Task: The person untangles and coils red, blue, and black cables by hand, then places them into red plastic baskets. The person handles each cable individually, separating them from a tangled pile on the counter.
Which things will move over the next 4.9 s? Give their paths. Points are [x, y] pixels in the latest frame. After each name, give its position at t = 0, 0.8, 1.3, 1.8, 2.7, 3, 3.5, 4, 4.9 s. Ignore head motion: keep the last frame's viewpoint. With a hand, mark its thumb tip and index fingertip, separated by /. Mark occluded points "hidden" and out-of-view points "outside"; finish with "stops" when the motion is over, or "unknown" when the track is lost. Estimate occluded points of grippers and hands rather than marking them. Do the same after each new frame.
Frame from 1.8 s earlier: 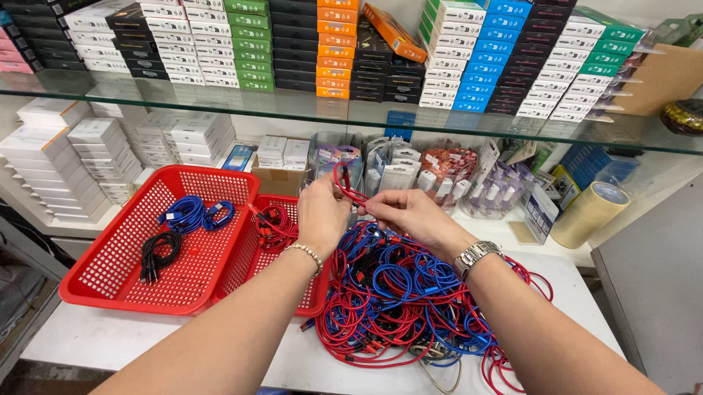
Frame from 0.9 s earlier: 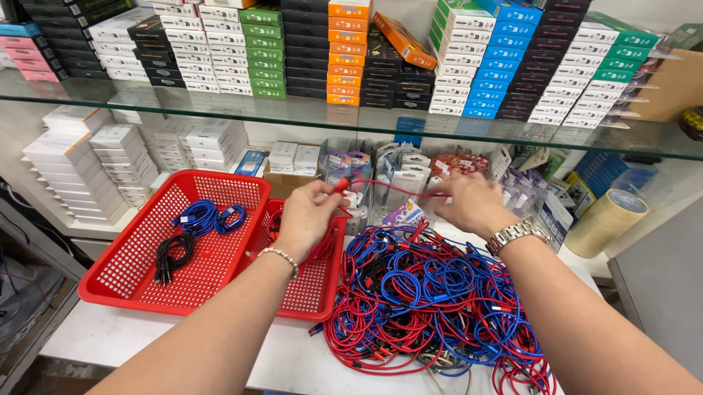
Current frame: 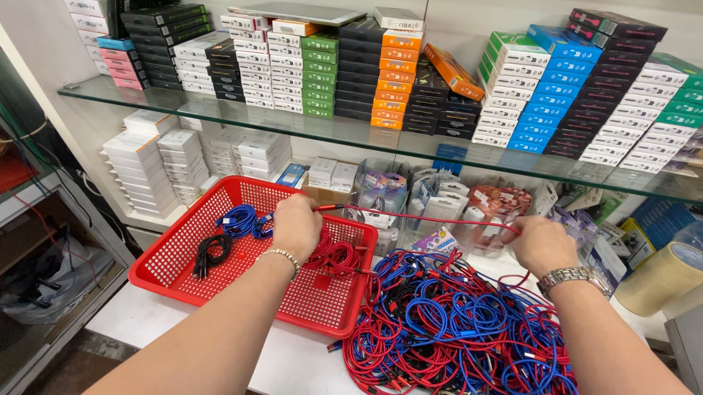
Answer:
red multi-head charging cable: [417, 217] [399, 223] [398, 200] [340, 199] [347, 203] [333, 200] [362, 194] [341, 233] [333, 234]
left hand: [317, 211]/[319, 207] [369, 229]/[375, 247] [313, 191]/[318, 194] [323, 162]/[334, 163] [332, 167]/[348, 164] [348, 202]/[355, 195] [333, 146]/[343, 159] [341, 225]/[337, 252] [342, 206]/[343, 239]
right hand: [516, 241]/[503, 236] [437, 224]/[438, 229] [466, 209]/[466, 213] [348, 317]/[347, 316] [366, 272]/[358, 271] [345, 272]/[335, 289] [393, 215]/[388, 229] [386, 212]/[380, 221] [396, 202]/[389, 208]

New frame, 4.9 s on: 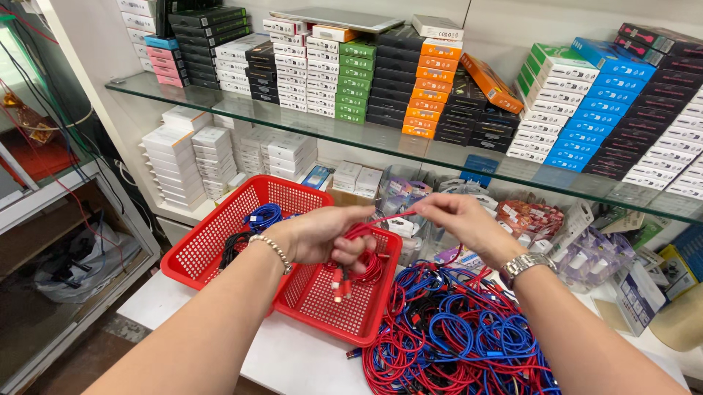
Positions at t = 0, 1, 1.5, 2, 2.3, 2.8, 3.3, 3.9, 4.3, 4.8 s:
red multi-head charging cable: [357, 239] [367, 251] [394, 232] [404, 216] [393, 228] [382, 253] [365, 250] [366, 265] [365, 259] [365, 259]
left hand: [368, 211]/[367, 245] [374, 215]/[363, 240] [386, 225]/[388, 235] [388, 214]/[397, 217] [384, 228]/[389, 233] [374, 253]/[372, 256] [347, 235]/[347, 234] [353, 242]/[351, 236] [426, 241]/[424, 241] [499, 289]/[495, 291]
right hand: [422, 211]/[414, 216] [391, 232]/[380, 225] [417, 217]/[407, 217] [433, 217]/[425, 212] [422, 217]/[395, 222] [393, 255]/[399, 237] [375, 240]/[379, 242] [374, 243]/[382, 236] [436, 242]/[434, 239] [528, 324]/[533, 325]

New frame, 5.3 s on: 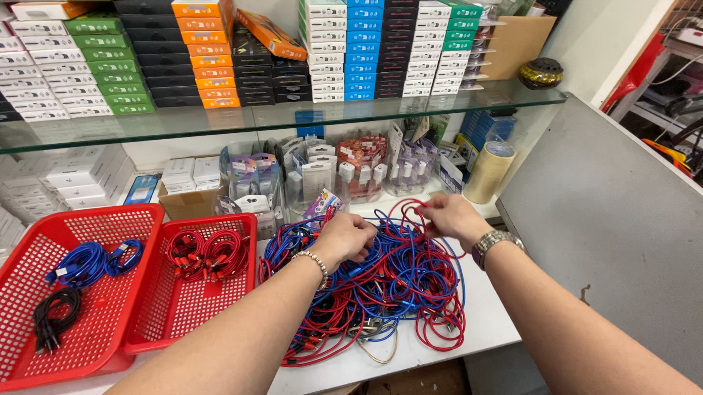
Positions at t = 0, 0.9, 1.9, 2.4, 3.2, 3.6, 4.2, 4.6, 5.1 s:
red multi-head charging cable: [413, 215] [456, 213] [379, 213] [398, 234] [370, 264] [351, 239] [357, 192] [337, 167] [347, 177]
left hand: [377, 230]/[375, 234] [333, 235]/[328, 232] [319, 236]/[311, 233] [319, 244]/[311, 226] [330, 233]/[330, 222] [323, 220]/[321, 216] [321, 182]/[333, 191] [291, 130]/[310, 138] [358, 183]/[368, 198]
right hand: [420, 210]/[420, 215] [495, 169]/[485, 173] [385, 204]/[382, 213] [401, 229]/[408, 229] [367, 266]/[368, 264] [365, 249]/[358, 254] [384, 183]/[375, 192] [392, 217]/[400, 224] [369, 160]/[367, 167]

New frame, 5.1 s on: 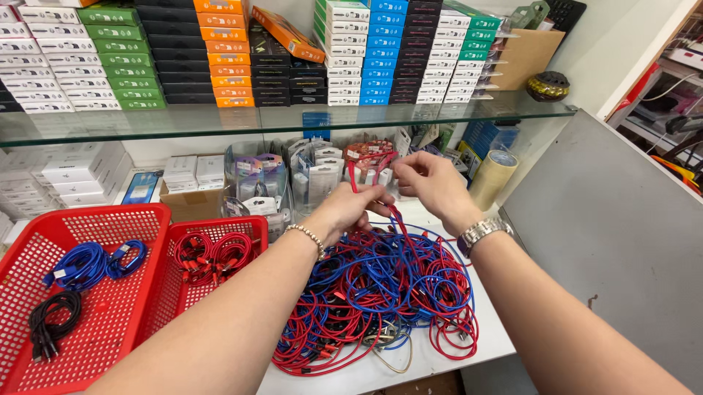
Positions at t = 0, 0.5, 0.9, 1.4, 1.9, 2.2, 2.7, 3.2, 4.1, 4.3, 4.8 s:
red multi-head charging cable: [371, 181] [346, 176] [346, 178] [356, 189] [298, 191] [316, 182] [327, 186] [306, 168] [271, 187] [259, 185] [294, 173]
blue charging cable: hidden [384, 197] [384, 201] [415, 192] [455, 255] hidden hidden hidden hidden hidden hidden
left hand: [382, 187]/[391, 203] [357, 174]/[370, 182] [363, 180]/[373, 185] [350, 205]/[360, 204] [271, 186]/[281, 179] [282, 167]/[297, 167] [295, 181]/[309, 179] [317, 207]/[329, 212] [242, 148]/[261, 142] [240, 152]/[256, 152] [188, 180]/[200, 179]
right hand: [397, 165]/[393, 172] [389, 211]/[404, 201] [382, 211]/[389, 211] [443, 193]/[432, 191] [474, 244]/[473, 247] [383, 238]/[382, 235] [392, 207]/[389, 223] [363, 137]/[356, 140] [285, 196]/[278, 202] [281, 207]/[283, 215] [396, 152]/[383, 151]

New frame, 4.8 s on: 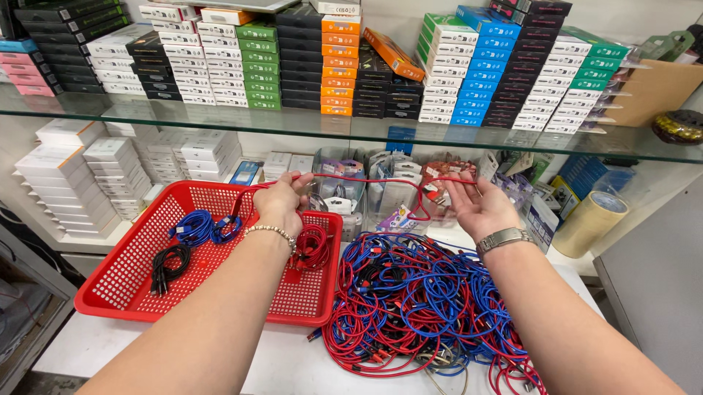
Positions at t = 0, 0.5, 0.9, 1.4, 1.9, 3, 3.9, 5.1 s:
red multi-head charging cable: [379, 181] [402, 187] [406, 173] [403, 176] [413, 187] [361, 171] [377, 194] [333, 162]
left hand: [291, 173]/[300, 174] [355, 184]/[363, 193] [416, 207]/[401, 210] [355, 172]/[374, 180] [355, 175]/[372, 187] [341, 160]/[360, 170] [357, 172]/[365, 185] [279, 153]/[281, 164]
right hand: [482, 176]/[468, 173] [466, 173]/[461, 176] [435, 151]/[425, 150] [482, 139]/[467, 142] [536, 174]/[521, 175] [380, 198]/[376, 209] [435, 201]/[436, 204] [415, 164]/[411, 170]

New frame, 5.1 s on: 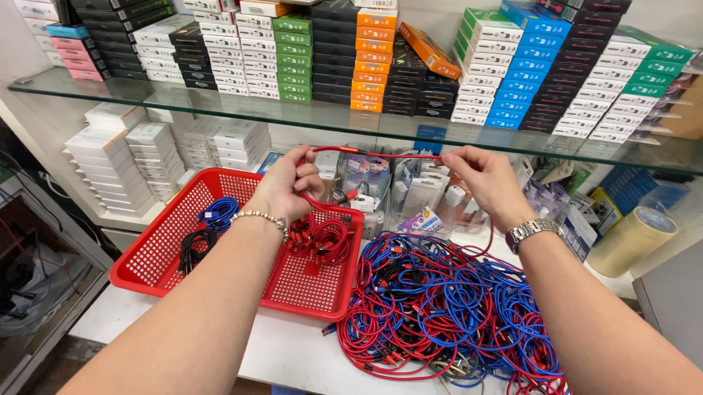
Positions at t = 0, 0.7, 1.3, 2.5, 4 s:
red multi-head charging cable: [362, 154] [298, 179] [369, 192] [357, 219] [283, 182]
left hand: [310, 141]/[311, 153] [282, 137]/[292, 138] [361, 156]/[367, 176] [364, 193]/[379, 228] [285, 174]/[286, 184]
right hand: [447, 160]/[443, 166] [344, 281]/[347, 282] [426, 178]/[423, 183] [407, 186]/[403, 191] [339, 246]/[330, 244]

